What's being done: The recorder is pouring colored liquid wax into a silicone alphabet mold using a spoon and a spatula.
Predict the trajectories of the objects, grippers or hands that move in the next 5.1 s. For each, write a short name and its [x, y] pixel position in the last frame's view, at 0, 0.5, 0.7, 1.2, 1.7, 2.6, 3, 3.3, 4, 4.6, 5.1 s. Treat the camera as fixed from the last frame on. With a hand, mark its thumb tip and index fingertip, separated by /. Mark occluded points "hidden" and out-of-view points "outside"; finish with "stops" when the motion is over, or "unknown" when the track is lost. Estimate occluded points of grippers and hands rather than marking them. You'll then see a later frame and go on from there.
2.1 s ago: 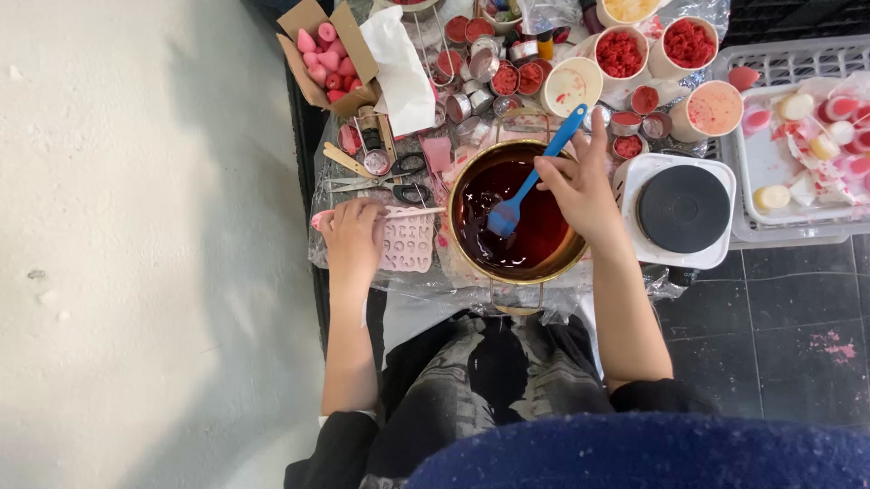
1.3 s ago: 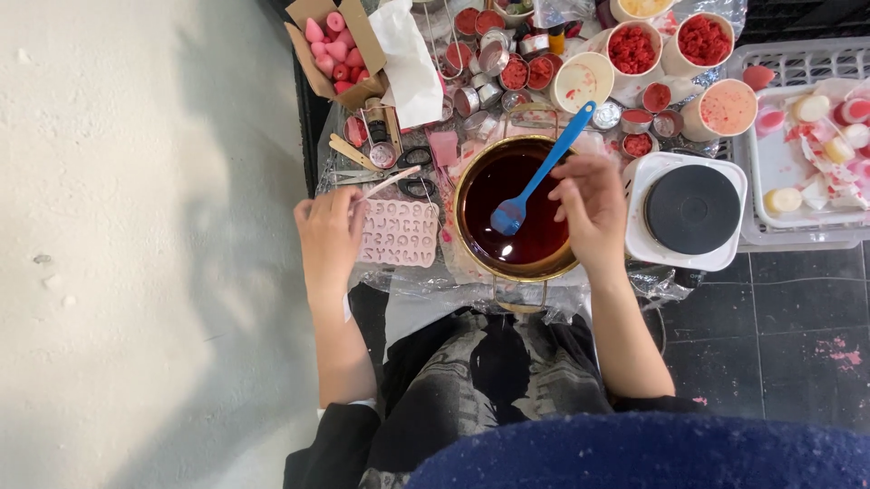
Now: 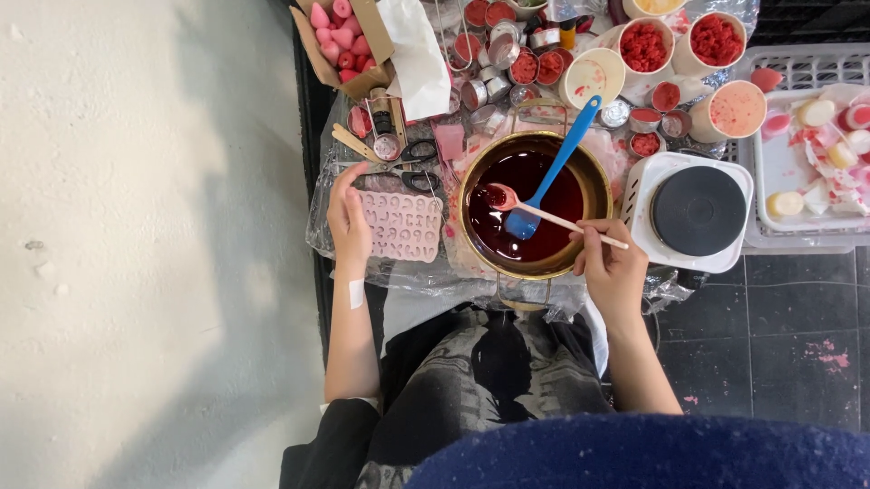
pale pink long-handled spoon: [551, 217] [547, 213] [534, 208] [455, 223] [450, 216] [550, 221] [549, 220] [548, 218] [469, 213] [472, 210] [552, 208]
left hand: [350, 185]/[364, 167] [313, 198]/[349, 171] [286, 201]/[339, 173] [282, 200]/[337, 173] [285, 200]/[338, 174] [430, 196]/[426, 197] [434, 201]/[435, 198] [357, 185]/[377, 175] [308, 205]/[358, 183] stops
right hand: [587, 229]/[580, 227] [596, 223]/[582, 223] [585, 216]/[570, 217] [492, 228]/[483, 224] [490, 228]/[480, 220] [593, 232]/[582, 231] [596, 225]/[582, 225] [601, 221]/[585, 223] [510, 208]/[498, 209] [513, 217]/[503, 212] [603, 211]/[588, 213]

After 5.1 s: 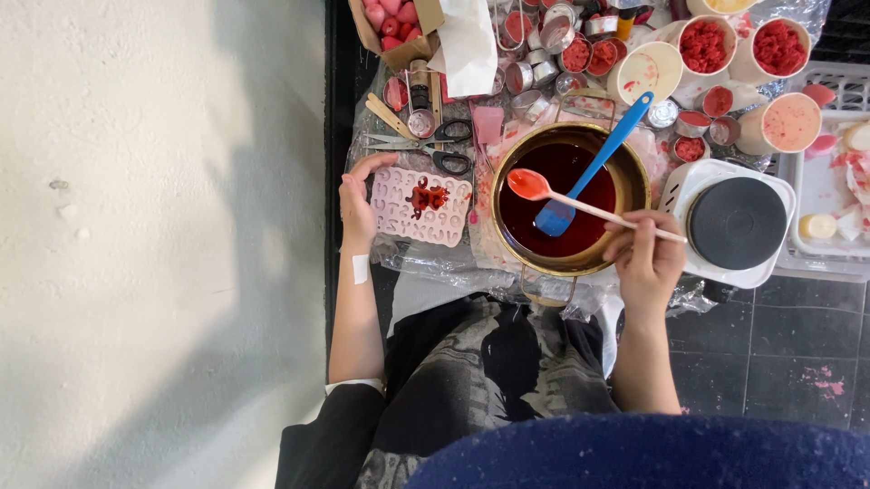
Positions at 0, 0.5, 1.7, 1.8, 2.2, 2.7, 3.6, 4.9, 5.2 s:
pale pink long-handled spoon: [591, 209] [582, 219] [501, 210] [506, 209] [562, 208] [583, 222] [508, 209] [594, 215] [574, 208]
left hand: [340, 173]/[392, 159] [341, 175]/[391, 160] [336, 174]/[391, 160] [335, 174]/[391, 161] [336, 174]/[391, 160] [338, 174]/[391, 159] [336, 174]/[390, 159] [394, 168]/[398, 157] [544, 216]/[552, 189]
right hand: [645, 220]/[630, 220] [631, 229]/[616, 226] [542, 228]/[529, 221] [547, 226]/[534, 219] [617, 218]/[596, 219] [627, 233]/[613, 230] [555, 221]/[540, 216] [652, 233]/[644, 230] [613, 214]/[612, 212]

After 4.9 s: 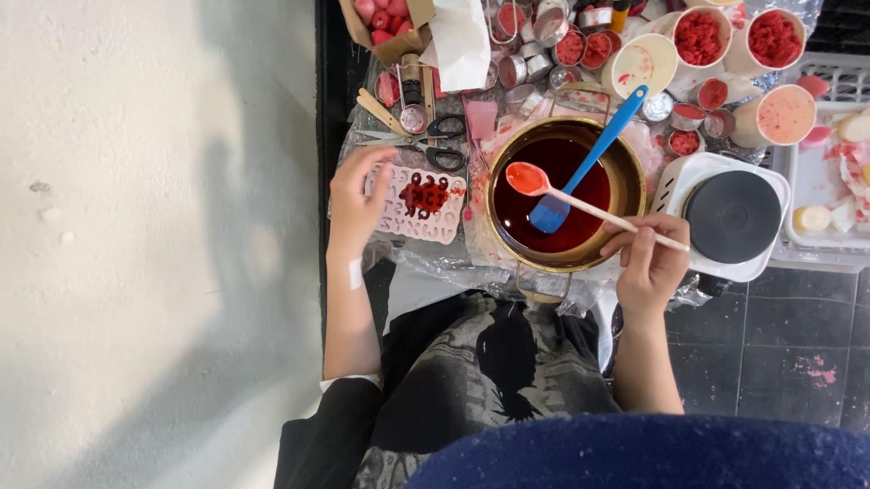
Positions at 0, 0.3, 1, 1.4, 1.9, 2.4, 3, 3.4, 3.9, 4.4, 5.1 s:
pale pink long-handled spoon: [590, 209] [569, 202] [591, 204] [531, 172] [459, 175] [423, 170] [320, 186] [327, 186] stops
blue silicone spatula: [591, 158] [591, 158] [591, 158] [591, 158] [598, 169] [632, 218] [508, 211] [464, 202] [484, 203] [508, 205] [479, 198]
left hand: [388, 163]/[392, 152] [539, 211]/[547, 184] [549, 185]/[563, 165] [547, 185]/[547, 175] [469, 171]/[465, 163] [421, 164]/[421, 160] [312, 181]/[314, 177] [321, 177]/[323, 178] [322, 177]/[323, 179] stops
right hand: [648, 227]/[640, 224] [609, 208]/[608, 206] [624, 200]/[628, 195] [614, 148]/[668, 104] [613, 125]/[655, 87] [654, 204]/[686, 200] [531, 211]/[555, 200] [480, 211]/[499, 200] [504, 206]/[520, 194] [526, 205]/[543, 195] [495, 204]/[513, 190]

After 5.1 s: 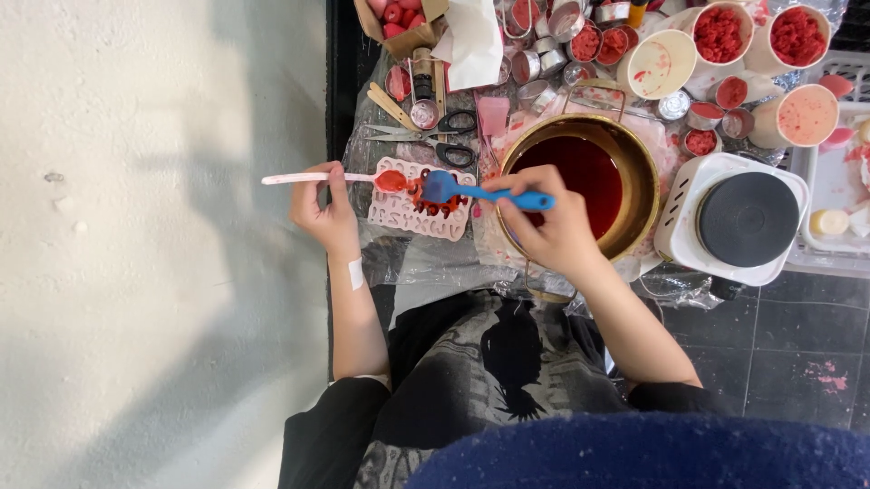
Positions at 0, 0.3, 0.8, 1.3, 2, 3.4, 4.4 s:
blue silicone spatula: [487, 194] [487, 200] [522, 197] [485, 196] [526, 187] [528, 177] [538, 179]
right hand: [502, 200]/[521, 187] [506, 200]/[522, 190] [537, 194]/[556, 185] [503, 201]/[519, 190] [546, 185]/[565, 175] [549, 175]/[565, 164] [562, 175]/[578, 169]

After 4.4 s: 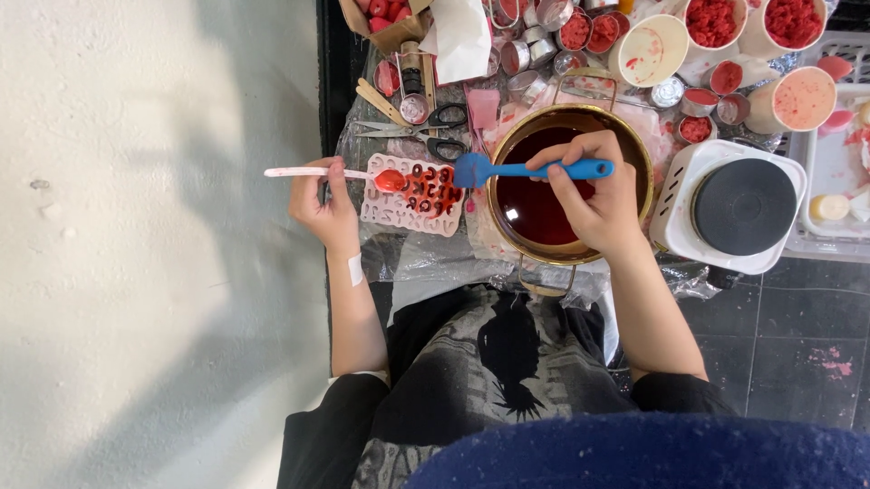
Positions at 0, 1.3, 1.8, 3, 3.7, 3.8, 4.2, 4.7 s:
pale pink long-handled spoon: [337, 173] [339, 171] [339, 172] [355, 174] stops
blue silicone spatula: [530, 170] [525, 167] [521, 161] [522, 162] [525, 156] [531, 152] [525, 158] [518, 160]
right hand: [555, 165]/[570, 158] [551, 168]/[567, 157] [544, 157]/[559, 142] [542, 162]/[560, 149] [548, 153]/[563, 141] [554, 149]/[571, 137] [543, 157]/[560, 145] [535, 164]/[551, 149]

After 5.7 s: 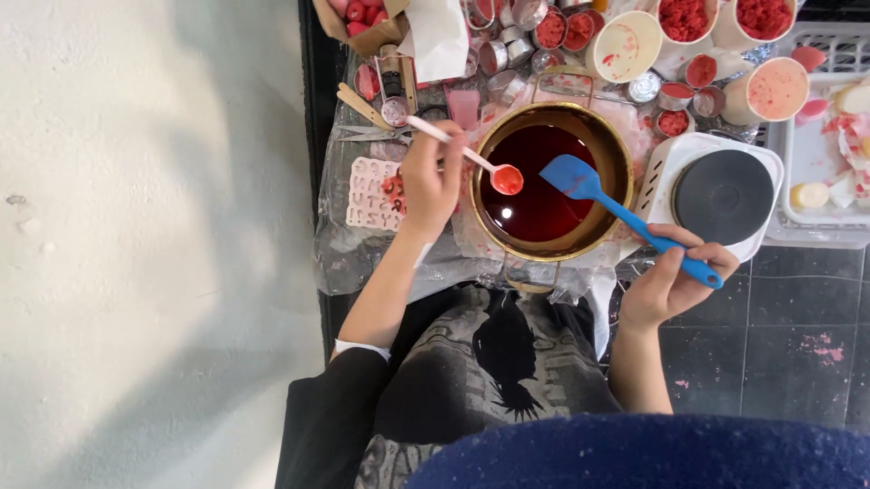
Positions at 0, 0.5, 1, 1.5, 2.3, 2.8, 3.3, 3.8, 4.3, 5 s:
pale pink long-handled spoon: [466, 152] [479, 164] [389, 158] [359, 182] [344, 190] [337, 193] [334, 190] [336, 190] [341, 190] [434, 165]
blue silicone spatula: [623, 213] [615, 220] [611, 208] [604, 207] [574, 221] [460, 225] [477, 252] [470, 226] [480, 265] [641, 212]
left hand: [461, 139]/[459, 134] [471, 144]/[468, 141] [367, 139]/[377, 137] [343, 167]/[350, 172] [328, 176]/[337, 182] [321, 179]/[331, 186] [320, 177]/[330, 185] [323, 176]/[332, 185] [325, 177]/[335, 185] [425, 151]/[426, 142]
right hand: [680, 248]/[696, 251] [668, 244]/[687, 248] [673, 234]/[687, 237] [664, 228]/[680, 232] [641, 235]/[663, 232] [473, 246]/[490, 227] [487, 280]/[510, 263] [476, 267]/[485, 249] [486, 302]/[494, 280] [733, 251]/[716, 237]

